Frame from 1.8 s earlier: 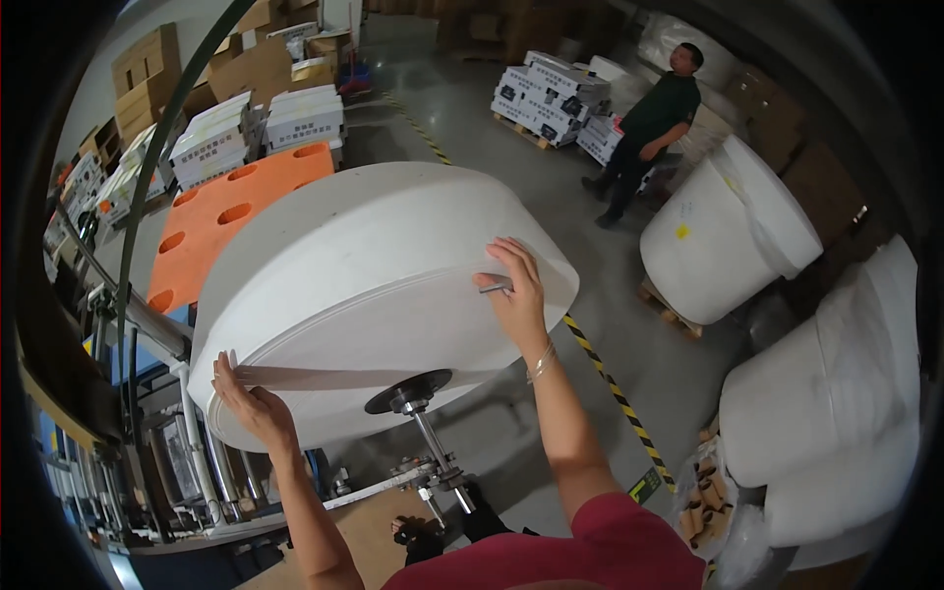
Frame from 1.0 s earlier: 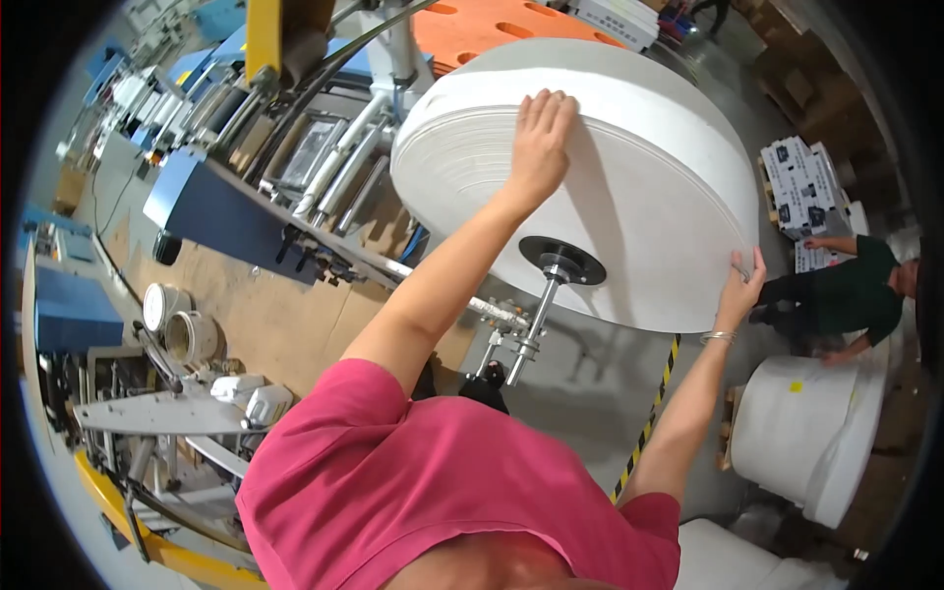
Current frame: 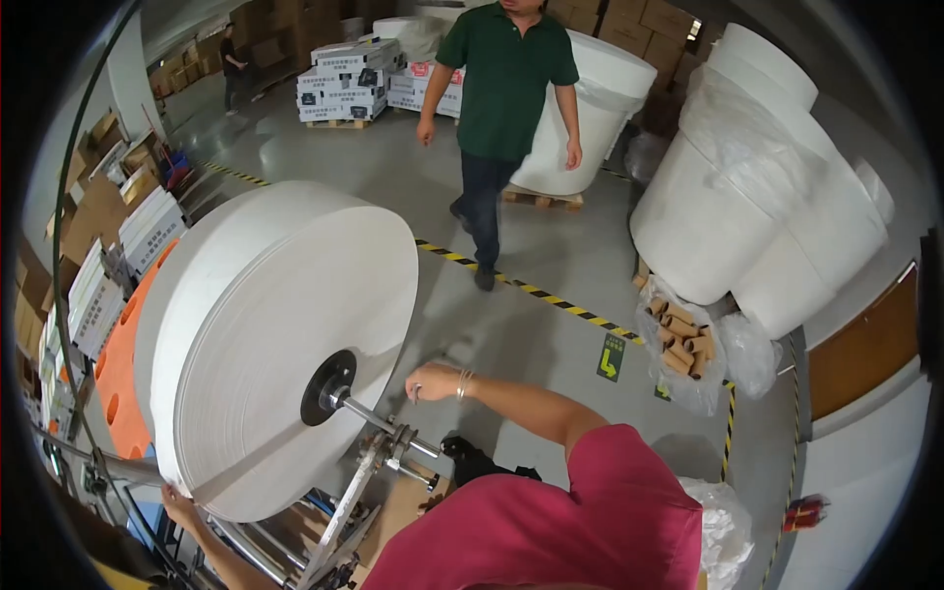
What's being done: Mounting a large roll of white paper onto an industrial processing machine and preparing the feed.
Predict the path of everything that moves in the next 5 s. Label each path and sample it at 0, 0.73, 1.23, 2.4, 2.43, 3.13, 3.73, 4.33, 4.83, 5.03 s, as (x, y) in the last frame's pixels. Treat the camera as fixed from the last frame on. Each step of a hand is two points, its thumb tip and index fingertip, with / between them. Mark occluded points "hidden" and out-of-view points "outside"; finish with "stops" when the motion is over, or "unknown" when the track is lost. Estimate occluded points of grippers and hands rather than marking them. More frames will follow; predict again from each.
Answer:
large white paper roll: (280, 347) (271, 347) (273, 337) (269, 347) (268, 347) (251, 348) (248, 352) (273, 349) (270, 359) (266, 364)
metal hex key: (416, 391) (350, 320) (334, 279) (339, 275) (340, 275) (334, 259) (327, 242) (291, 295) (284, 302) (260, 303)
left hand: (169, 487)/(163, 481) (186, 496)/(173, 490) (203, 518)/(198, 514) (196, 499)/(182, 499) (195, 499)/(181, 500) (205, 529)/(203, 533) (211, 505)/(211, 502) (232, 522)/(233, 522) (267, 533)/(272, 534) (282, 536)/(289, 540)
right hand: (416, 393)/(411, 393) (350, 311)/(351, 277) (303, 274)/(291, 231) (306, 268)/(299, 230) (306, 268)/(300, 229) (325, 261)/(315, 225) (322, 244)/(314, 208) (263, 300)/(251, 252) (247, 305)/(237, 276) (246, 308)/(231, 281)

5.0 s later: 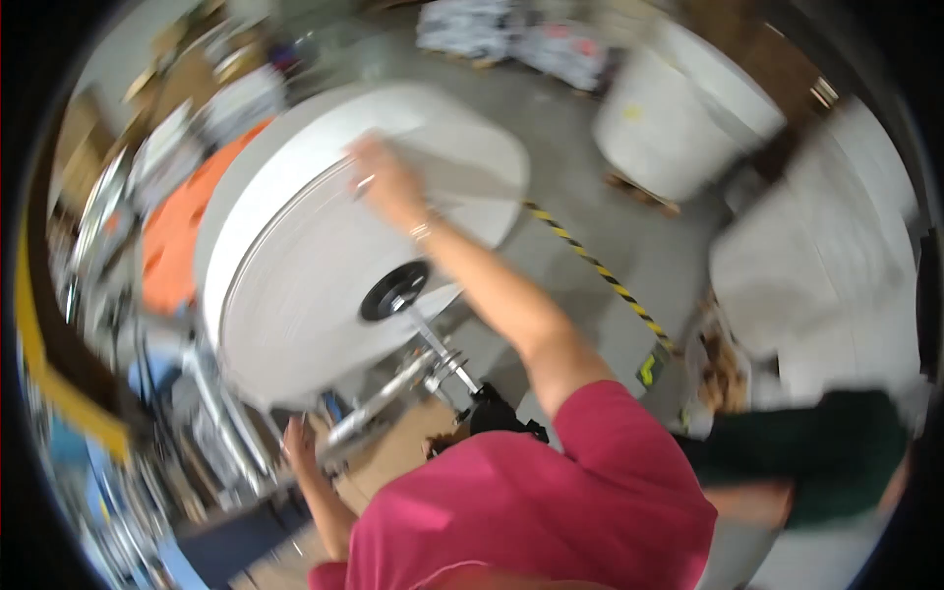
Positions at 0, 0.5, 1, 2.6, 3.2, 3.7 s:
large white paper roll: (354, 243) (347, 278) (353, 287) (382, 209) (375, 229) (351, 288)
metal hex key: (369, 183) (356, 170) hidden (397, 194) (355, 179) hidden
left hand: (290, 421)/(296, 427) (400, 426)/(413, 432) (506, 439)/(516, 437) (515, 468)/(521, 471) (530, 471)/(533, 467) (546, 446)/(545, 453)
right hand: (352, 184)/(346, 154) (332, 177)/(323, 125) (343, 170)/(324, 156) (367, 185)/(340, 157) (354, 169)/(330, 140) (331, 176)/(314, 148)

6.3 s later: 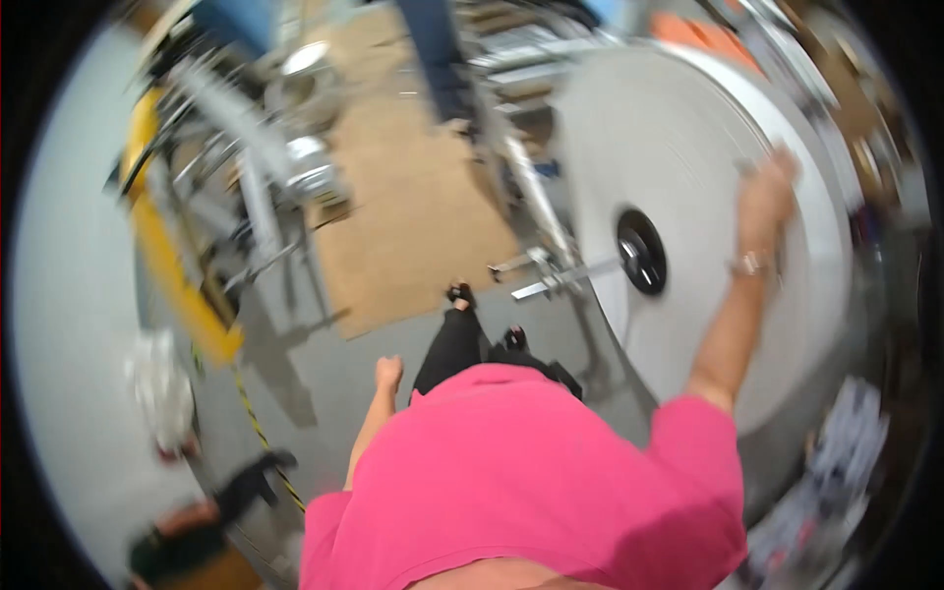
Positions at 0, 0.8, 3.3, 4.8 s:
large white paper roll: (701, 221) (695, 262) (683, 236) (685, 276)
metal hex key: (749, 171) hidden (741, 309) (491, 464)
left hand: (398, 362)/(395, 367) (439, 224)/(436, 231) (447, 123)/(447, 105) (706, 155)/(708, 128)
right hand: (763, 175)/(775, 153) (761, 241)/(782, 218) (736, 273)/(768, 280) (488, 464)/(487, 464)

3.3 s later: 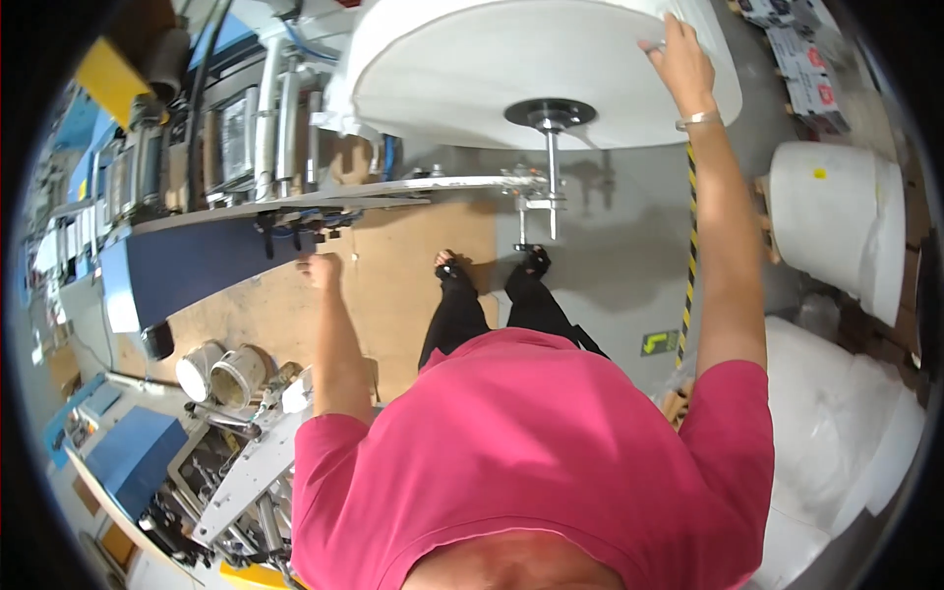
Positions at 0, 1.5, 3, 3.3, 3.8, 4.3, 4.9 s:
large white paper roll: (538, 62) (541, 63) (543, 11) (540, 41) (541, 27) stops
metal hex key: (652, 46) (651, 291) outside outside outside outside outside
left hand: (293, 295)/(270, 294) outside (483, 56)/(472, 81) (462, 44)/(441, 73) (490, 29)/(460, 58) (486, 35)/(459, 58) (515, 45)/(492, 54)
right hand: (610, 29)/(632, 2) (652, 294)/(650, 295) (589, 4)/outside (574, 4)/outside (573, 4)/outside (580, 1)/outside (586, 11)/(572, 3)

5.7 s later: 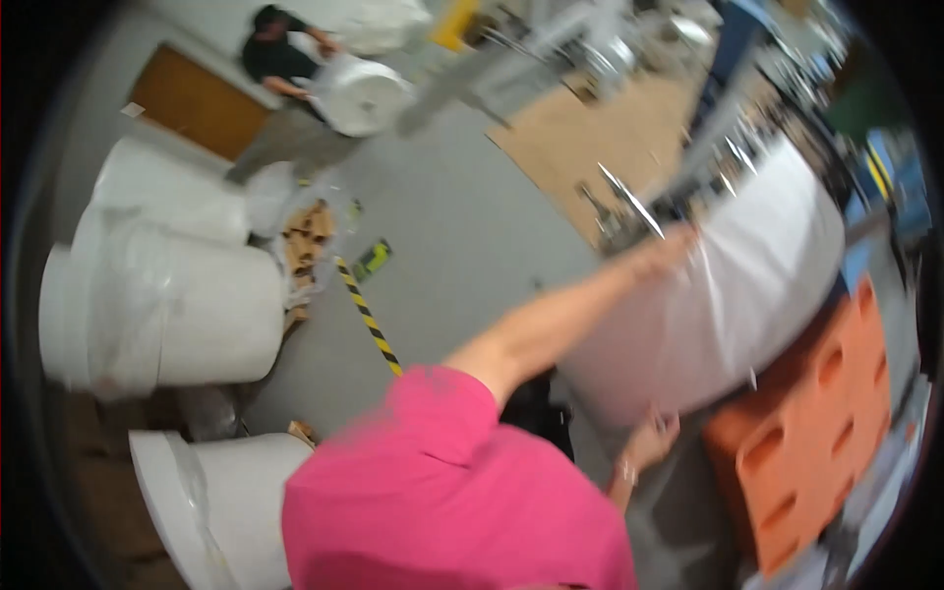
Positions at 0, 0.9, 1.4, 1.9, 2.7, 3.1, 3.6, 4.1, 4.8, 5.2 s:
large white paper roll: (711, 295) (670, 299) (643, 316) (682, 328) (675, 315) (675, 323) (683, 339) (669, 327) (655, 218) (685, 225)
metal hex key: (662, 423) (597, 433) (604, 457) (733, 358) (731, 424) (725, 434) (730, 473) (735, 443) (679, 205) (701, 245)
left hand: (698, 236)/(699, 240) (628, 250)/(631, 248) (568, 289)/(582, 286) (578, 337)/(589, 316) (553, 384)/(576, 351) (545, 207)/(541, 206) (572, 186)/(567, 189) (696, 161)/(723, 128) (742, 235)/(770, 236) (739, 252)/(774, 255)
right hand: (654, 405)/(670, 408) (598, 416)/(616, 418) (617, 444)/(629, 437) (745, 332)/(768, 377) (745, 384)/(746, 434) (745, 392)/(745, 437) (748, 437)/(753, 461) (752, 407)/(754, 444) (703, 200)/(735, 200) (726, 244)/(756, 239)

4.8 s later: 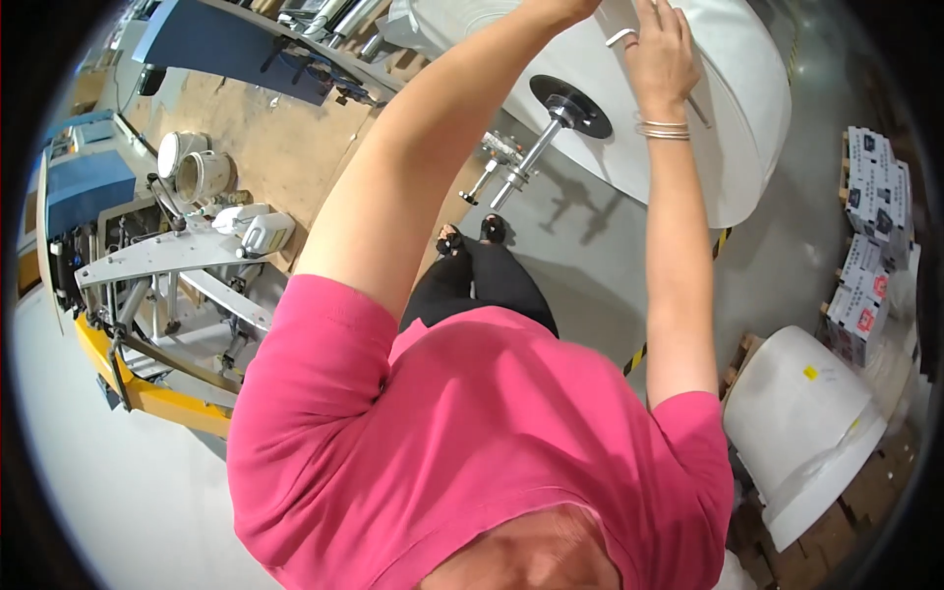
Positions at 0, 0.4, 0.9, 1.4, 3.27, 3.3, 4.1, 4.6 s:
large white paper roll: (634, 88) (606, 53) (568, 37) (562, 40) (572, 37) (575, 40) (533, 28) (531, 38)
metal hex key: (649, 59) (661, 39) (642, 29) (676, 88) (651, 47) (640, 36) stops
left hand: outside outside (321, 64)/(321, 63) (252, 71)/(270, 75) (267, 71)/(278, 83) (268, 71)/(278, 86) (255, 83)/(258, 88) (275, 76)/(279, 80)
right hand: (630, 28)/outside (642, 10)/outside (637, 9)/outside (655, 25)/outside (662, 21)/outside (661, 20)/outside (646, 16)/outside (651, 27)/outside

